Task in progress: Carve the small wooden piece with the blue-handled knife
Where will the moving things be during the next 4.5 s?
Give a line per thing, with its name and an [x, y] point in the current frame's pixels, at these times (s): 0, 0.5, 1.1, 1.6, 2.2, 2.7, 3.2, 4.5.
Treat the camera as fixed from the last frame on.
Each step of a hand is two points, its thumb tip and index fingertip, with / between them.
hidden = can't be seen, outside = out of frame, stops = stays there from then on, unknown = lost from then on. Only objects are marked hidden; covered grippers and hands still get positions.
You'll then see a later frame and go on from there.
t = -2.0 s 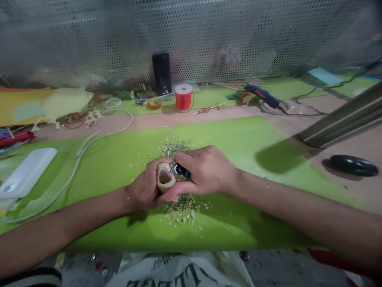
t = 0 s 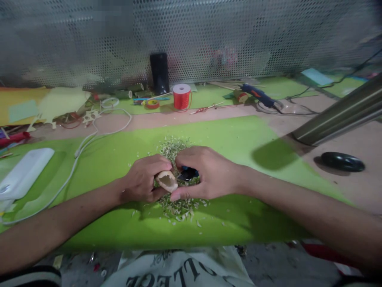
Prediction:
hollow wooden tube piece: [167, 181] [170, 183] [173, 186] [175, 190] [172, 187] [171, 188] [172, 190] [168, 175]
blue-handled utility knife: [190, 173] [190, 181] [188, 181] [186, 183] [186, 182] [188, 186] [187, 185] [187, 173]
left hand: [174, 188]/[174, 171] [175, 190]/[174, 176] [178, 196]/[174, 181] [179, 195]/[176, 184] [179, 199]/[176, 181] [177, 196]/[175, 181] [180, 199]/[177, 182] [173, 181]/[170, 168]
right hand: [168, 202]/[182, 177] [168, 198]/[185, 179] [166, 198]/[181, 177] [167, 203]/[179, 178] [165, 202]/[179, 174] [169, 202]/[176, 180] [168, 203]/[180, 182] [163, 187]/[182, 170]

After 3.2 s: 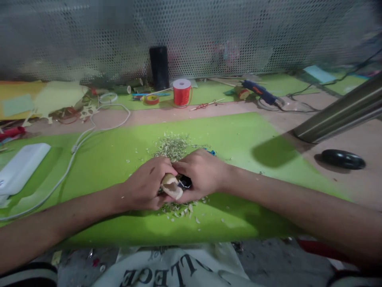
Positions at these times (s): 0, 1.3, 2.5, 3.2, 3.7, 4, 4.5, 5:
hollow wooden tube piece: [171, 186] [167, 171] [155, 159] [154, 153] [159, 158] [160, 158] [156, 155] [159, 159]
blue-handled utility knife: [186, 182] [186, 170] [180, 158] [187, 148] [187, 153] [188, 155] [190, 160] [189, 155]
left hand: [179, 195]/[175, 178] [172, 177]/[169, 164] [165, 169]/[167, 151] [164, 164]/[163, 150] [168, 169]/[169, 151] [168, 170]/[166, 149] [166, 168]/[167, 149] [168, 173]/[170, 153]
right hand: [166, 199]/[179, 179] [161, 183]/[181, 167] [179, 155]/[185, 162] [180, 155]/[178, 144] [177, 155]/[178, 157] [176, 158]/[179, 161] [175, 162]/[181, 166] [175, 158]/[178, 162]

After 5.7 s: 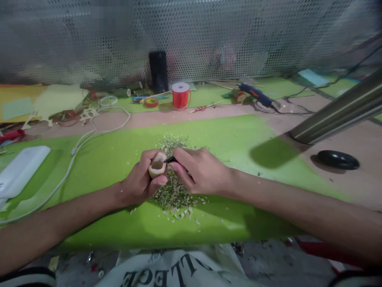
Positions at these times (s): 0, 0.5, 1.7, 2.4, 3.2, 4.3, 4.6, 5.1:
blue-handled utility knife: [177, 161] [175, 161] [179, 161] [185, 166] [186, 167] [176, 164] stops
left hand: [166, 183]/[168, 158] [168, 181]/[170, 159] [168, 183]/[170, 156] [172, 190]/[174, 159] [172, 187]/[174, 159] [171, 188]/[170, 159] [172, 186]/[171, 166] [171, 192]/[173, 164]
right hand: [170, 165]/[174, 167] [169, 164]/[170, 165] [170, 166]/[176, 169] [171, 170]/[181, 174] [171, 173]/[182, 177] [174, 170]/[174, 171] [171, 170]/[172, 169] [173, 176]/[175, 176]

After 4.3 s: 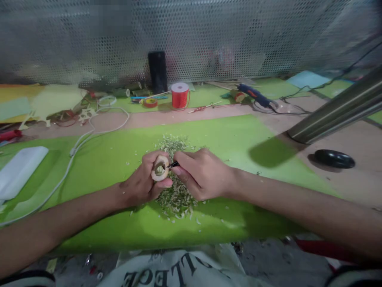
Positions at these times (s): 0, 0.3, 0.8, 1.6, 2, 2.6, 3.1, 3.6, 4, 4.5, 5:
hollow wooden tube piece: [160, 168] [160, 169] [162, 169] [160, 166] [159, 164] [159, 169] [160, 178] [161, 177] [163, 174] [163, 175] [162, 178]
blue-handled utility knife: [176, 164] [175, 165] [175, 167] [175, 162] [176, 160] [186, 162] [184, 173] [182, 176] [183, 173] stops
left hand: [171, 188]/[169, 158] [173, 186]/[171, 165] [171, 192]/[173, 164] [171, 186]/[174, 161] [170, 183]/[170, 155] [174, 185]/[168, 156] [167, 204]/[172, 167] [165, 207]/[174, 170] [165, 198]/[173, 163] [170, 205]/[174, 162] [167, 209]/[176, 163]
right hand: [174, 170]/[174, 171] [171, 170]/[172, 169] [173, 176]/[175, 176] [172, 167]/[181, 173] [170, 165]/[181, 170] [169, 169]/[186, 170] [168, 183]/[174, 175] [171, 182]/[173, 176] [171, 180]/[177, 174] [168, 183]/[175, 179] [166, 188]/[178, 183]

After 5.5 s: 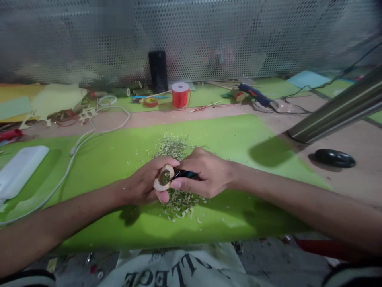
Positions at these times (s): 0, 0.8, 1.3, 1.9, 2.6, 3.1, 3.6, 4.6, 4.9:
hollow wooden tube piece: [164, 178] [164, 170] [160, 171] [162, 171] [160, 168] [163, 173] [164, 179] [165, 187] [164, 186]
blue-handled utility knife: [187, 175] [188, 170] [189, 166] [190, 165] [190, 167] [190, 163] [188, 169] [185, 178] [185, 179]
left hand: [167, 208]/[180, 164] [174, 194]/[175, 157] [169, 197]/[171, 154] [174, 197]/[175, 154] [171, 192]/[169, 152] [174, 190]/[175, 157] [173, 196]/[178, 166] [175, 196]/[179, 174] [176, 195]/[178, 170]
right hand: [169, 186]/[184, 184] [171, 179]/[181, 177] [175, 172]/[186, 171] [178, 169]/[189, 169] [175, 172]/[186, 170] [171, 181]/[184, 167] [174, 189]/[179, 171] [170, 196]/[175, 175] [166, 190]/[172, 174]

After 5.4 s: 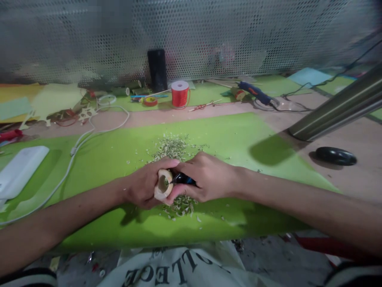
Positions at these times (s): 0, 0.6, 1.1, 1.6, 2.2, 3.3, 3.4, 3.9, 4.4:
hollow wooden tube piece: [164, 183] [163, 179] [163, 174] [166, 174] [162, 173] [159, 183] [159, 184] [160, 189] [159, 186]
blue-handled utility knife: [185, 179] [183, 174] [184, 173] [185, 177] [187, 167] [181, 184] stops
left hand: [173, 203]/[182, 190] [171, 203]/[182, 174] [162, 204]/[180, 166] [163, 198]/[182, 158] [164, 196]/[171, 163] [185, 201]/[169, 178] [185, 199]/[169, 179] [183, 196]/[169, 183] [185, 198]/[167, 179]
right hand: [166, 195]/[170, 175] [168, 195]/[174, 174] [169, 193]/[173, 171] [168, 198]/[179, 174] [169, 191]/[181, 167] [175, 190]/[174, 180] stops

